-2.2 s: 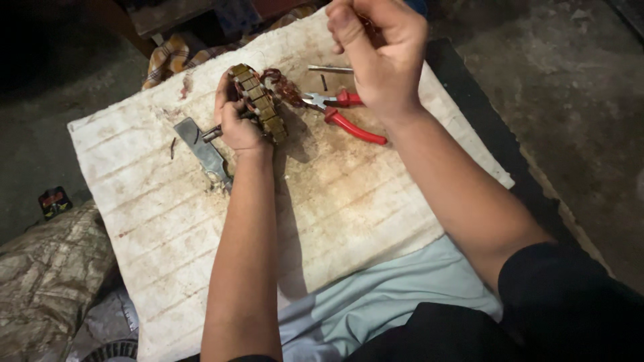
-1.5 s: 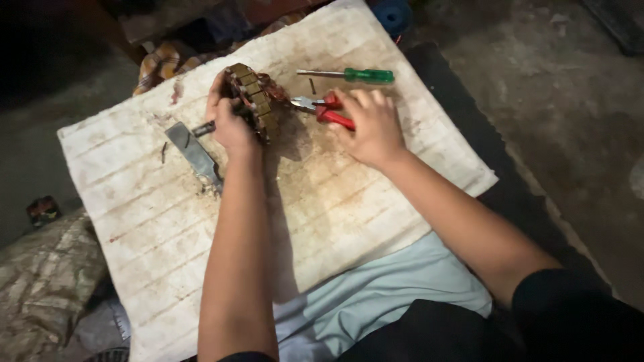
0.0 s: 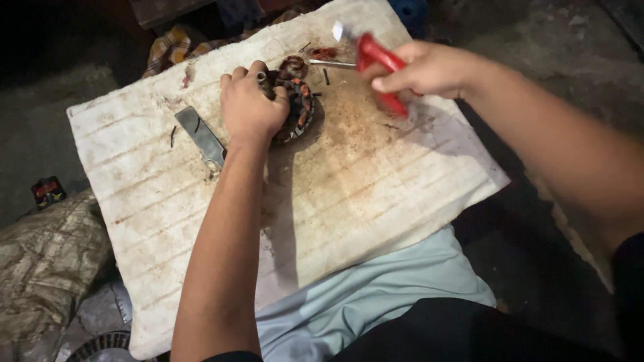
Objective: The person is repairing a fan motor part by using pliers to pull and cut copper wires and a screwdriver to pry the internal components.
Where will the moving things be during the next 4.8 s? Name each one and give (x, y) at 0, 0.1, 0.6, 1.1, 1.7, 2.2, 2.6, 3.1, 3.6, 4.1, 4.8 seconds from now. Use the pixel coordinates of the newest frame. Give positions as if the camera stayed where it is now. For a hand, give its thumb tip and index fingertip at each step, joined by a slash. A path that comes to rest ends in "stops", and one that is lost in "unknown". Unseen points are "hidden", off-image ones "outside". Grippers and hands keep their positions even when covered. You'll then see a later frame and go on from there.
red-handled cutting pliers: (372, 64) (359, 91) (353, 128) (355, 125) (356, 129) (357, 126) (356, 121) (357, 124) (358, 126) (358, 127) (359, 120)
right hand: (377, 83)/(366, 66) (368, 104)/(352, 105) (362, 142)/(351, 150) (360, 139)/(350, 132) (355, 144)/(361, 147) (365, 143)/(366, 141) (347, 140)/(372, 145) (360, 152)/(383, 137) (359, 144)/(372, 140) (359, 145)/(365, 141) (361, 152)/(385, 139)

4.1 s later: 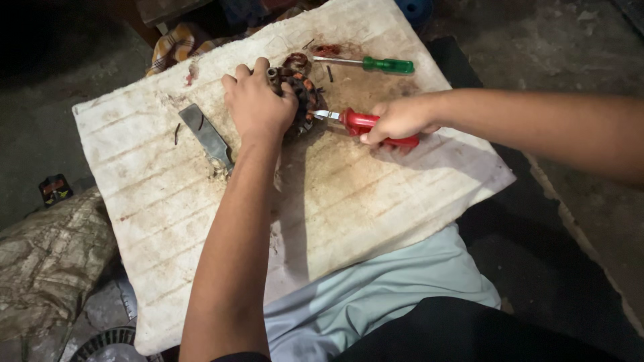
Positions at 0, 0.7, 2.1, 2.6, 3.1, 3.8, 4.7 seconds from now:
red-handled cutting pliers: (362, 124) (363, 116) (361, 120) (360, 120) (361, 116) (363, 104) (368, 119)
right hand: (364, 141)/(369, 138) (366, 149)/(390, 136) (367, 137)/(380, 133) (360, 138)/(371, 137) (366, 133)/(373, 122) (370, 127)/(383, 113) (376, 138)/(376, 118)

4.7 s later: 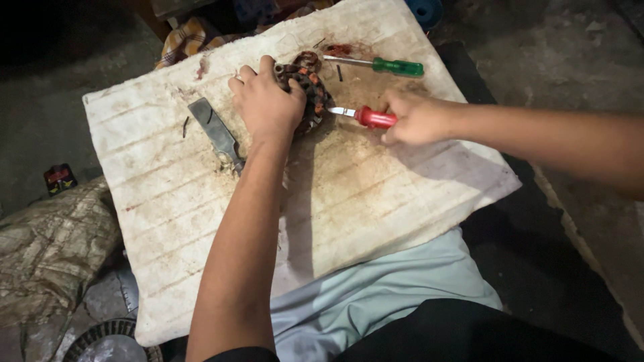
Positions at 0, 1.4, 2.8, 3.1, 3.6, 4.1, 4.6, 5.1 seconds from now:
red-handled cutting pliers: (376, 119) (373, 113) (369, 111) (370, 106) (371, 109) (375, 122) (370, 108) (367, 106)
right hand: (384, 138)/(384, 118) (388, 135)/(368, 133) (384, 116)/(370, 110) (355, 128)/(386, 132) (377, 132)/(384, 114) (391, 136)/(384, 112) (398, 118)/(370, 125) (387, 114)/(377, 125)

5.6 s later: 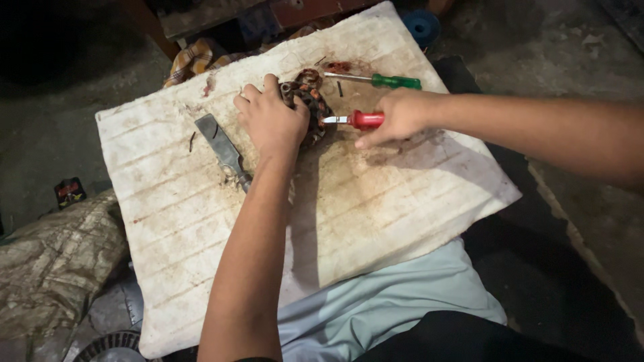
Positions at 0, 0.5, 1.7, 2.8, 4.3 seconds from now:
right hand: (359, 147)/(394, 131) (385, 130)/(381, 108) (400, 128)/(369, 138) (366, 152)/(402, 126) (395, 130)/(374, 138)

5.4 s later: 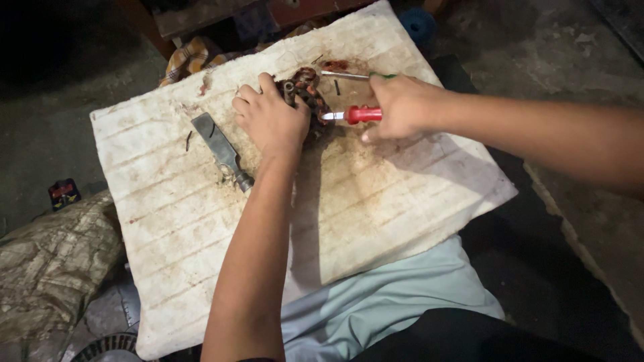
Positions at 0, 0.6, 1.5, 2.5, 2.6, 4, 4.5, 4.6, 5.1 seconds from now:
red-handled cutting pliers: (366, 115) (367, 117) (371, 123) (367, 122) (369, 121) (377, 123) (366, 121) (365, 119) (360, 122)
right hand: (371, 142)/(394, 127) (379, 141)/(382, 114) (372, 139)/(374, 134) (360, 147)/(392, 146) (359, 149)/(391, 147) (405, 133)/(385, 134) (393, 131)/(367, 138) (396, 127)/(371, 134) (384, 134)/(380, 132)

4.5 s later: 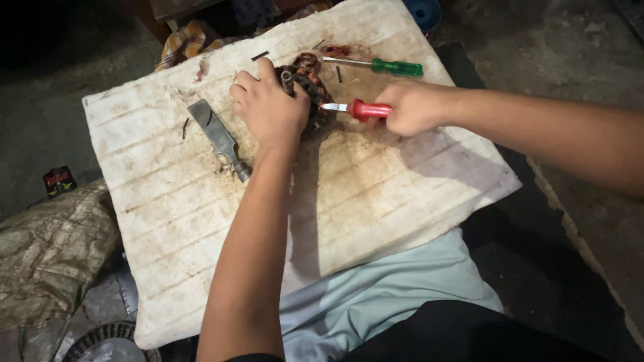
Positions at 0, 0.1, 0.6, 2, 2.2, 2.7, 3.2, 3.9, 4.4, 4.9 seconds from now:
red-handled cutting pliers: (369, 110) (369, 107) (363, 111) (373, 111) (369, 111) (372, 107) (370, 107) (374, 130) (375, 105) (365, 109)
right hand: (398, 121)/(370, 128) (401, 117)/(375, 123) (388, 124)/(384, 121) (398, 122)/(379, 124) (390, 121)/(369, 124) (388, 119)/(379, 95) (372, 144)/(387, 118) (386, 150)/(375, 136) (406, 116)/(384, 124) (401, 119)/(401, 124)

